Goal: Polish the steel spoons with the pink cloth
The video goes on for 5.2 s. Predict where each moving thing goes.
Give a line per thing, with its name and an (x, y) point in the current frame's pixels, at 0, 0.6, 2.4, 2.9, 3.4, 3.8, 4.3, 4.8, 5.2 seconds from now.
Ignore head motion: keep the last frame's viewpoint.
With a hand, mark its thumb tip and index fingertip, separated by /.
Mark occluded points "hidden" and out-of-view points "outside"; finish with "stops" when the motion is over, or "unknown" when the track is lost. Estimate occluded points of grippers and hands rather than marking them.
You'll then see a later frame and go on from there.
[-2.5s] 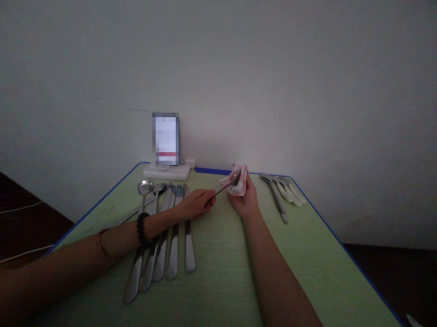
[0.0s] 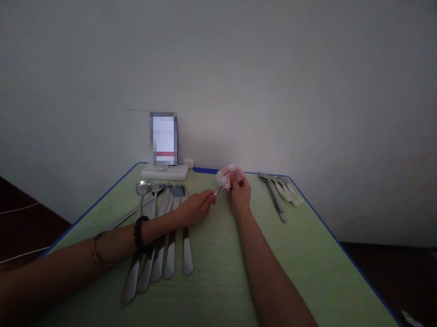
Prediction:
steel spoon: (218, 190) (219, 191) (220, 201) (220, 200) (219, 201) (215, 195) (214, 195) (215, 199) (215, 199)
pink and white cloth: (229, 176) (225, 177) (222, 181) stops
left hand: (214, 196)/(213, 204) (217, 197)/(216, 206) (221, 214)/(209, 221) (219, 214)/(210, 218) (220, 214)/(209, 218) (216, 203)/(211, 212) stops

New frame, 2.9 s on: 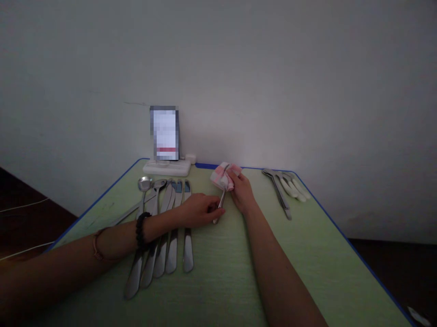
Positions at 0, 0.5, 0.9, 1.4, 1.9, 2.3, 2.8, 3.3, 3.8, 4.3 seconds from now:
left hand: (223, 210)/(212, 214) (223, 211)/(212, 214) (219, 198)/(214, 208) (220, 196)/(212, 209) (222, 198)/(214, 211) (222, 198)/(213, 210) (223, 197)/(214, 211) (225, 197)/(215, 210) (226, 196)/(215, 214) (223, 197)/(218, 211)

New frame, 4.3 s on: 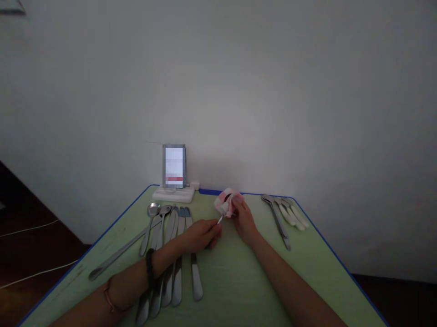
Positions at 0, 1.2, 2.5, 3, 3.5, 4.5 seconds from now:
pink and white cloth: (227, 202) (229, 205) (229, 206) (222, 209) (228, 205) (224, 207)
left hand: (222, 225)/(218, 239) (219, 218)/(217, 234) (218, 223)/(217, 239) (218, 220)/(216, 238) (219, 220)/(216, 241) (215, 218)/(210, 234)
right hand: (233, 200)/(229, 200) (232, 200)/(230, 201) (229, 203)/(228, 198) (227, 201)/(223, 213) (233, 198)/(230, 197) (228, 200)/(227, 213)

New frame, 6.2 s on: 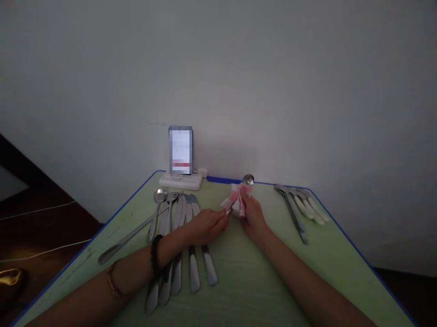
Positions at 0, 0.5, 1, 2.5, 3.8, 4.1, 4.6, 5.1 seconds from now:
steel spoon: (234, 203) (238, 205) (236, 205) (220, 182) (233, 180) (236, 184) (234, 180) (229, 178)
pink and white cloth: (237, 198) (244, 196) (238, 198) (225, 189) (248, 183) (240, 190) (241, 188) (251, 186)
left hand: (228, 217)/(223, 230) (230, 219)/(223, 228) (232, 222)/(223, 230) (210, 171)/(205, 177) (208, 177)/(208, 183) (219, 178)/(212, 187) (222, 167)/(204, 184) (205, 164)/(193, 178)
right hand: (241, 187)/(237, 197) (249, 183)/(244, 192) (241, 188)/(236, 196) (217, 190)/(224, 200) (243, 183)/(239, 187) (233, 186)/(231, 192) (235, 185)/(231, 190) (244, 183)/(238, 187)

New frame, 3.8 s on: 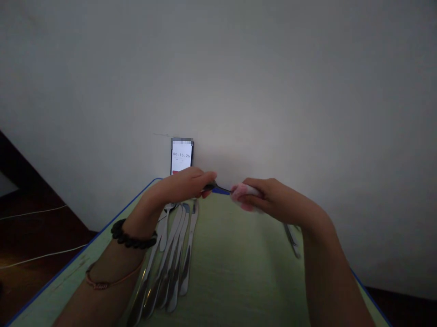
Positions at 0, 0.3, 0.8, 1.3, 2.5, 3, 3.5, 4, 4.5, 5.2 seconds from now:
steel spoon: (231, 192) (233, 196) (231, 193) (227, 190) (226, 188) (225, 199) (225, 196) (227, 197) (227, 195) (231, 192)
pink and white cloth: (244, 195) (236, 202) (238, 200) (247, 198) (258, 199) (259, 215) (242, 207) (236, 208) (236, 206) (236, 204)
left hand: (208, 188)/(207, 194) (218, 189)/(211, 198) (221, 179)/(203, 195) (205, 175)/(193, 189) (207, 172)/(194, 188) (209, 179)/(190, 195) (215, 180)/(195, 189) (219, 186)/(202, 195) (221, 184)/(212, 190) (226, 186)/(213, 197)
right hand: (239, 196)/(236, 199) (230, 198)/(228, 204) (233, 197)/(229, 202) (240, 195)/(235, 199) (253, 192)/(249, 199) (251, 211)/(251, 220) (235, 204)/(232, 213) (230, 201)/(231, 212) (228, 202)/(230, 209) (225, 194)/(230, 205)

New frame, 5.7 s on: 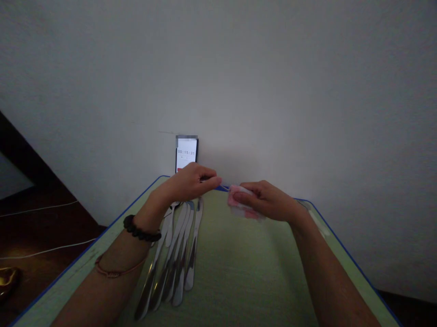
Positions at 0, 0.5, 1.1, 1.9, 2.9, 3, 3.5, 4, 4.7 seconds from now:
steel spoon: (231, 191) (230, 189) (233, 190) (226, 196) (226, 199) (226, 200) (239, 191) (236, 178) (230, 179)
pink and white cloth: (243, 202) (244, 202) (242, 202) (237, 209) (243, 214) (241, 215) (251, 201) (259, 189) (249, 188)
left hand: (220, 179)/(204, 190) (216, 180)/(204, 188) (224, 184)/(213, 193) (218, 187)/(204, 197) (214, 182)/(208, 202) (216, 183)/(209, 204) (231, 177)/(220, 195) (218, 166)/(209, 182) (213, 165)/(203, 178)
right hand: (233, 194)/(235, 205) (236, 195)/(239, 204) (232, 194)/(234, 204) (225, 202)/(229, 211) (233, 208)/(232, 215) (233, 206)/(231, 213) (247, 195)/(243, 202) (257, 179)/(253, 194) (244, 178)/(243, 194)

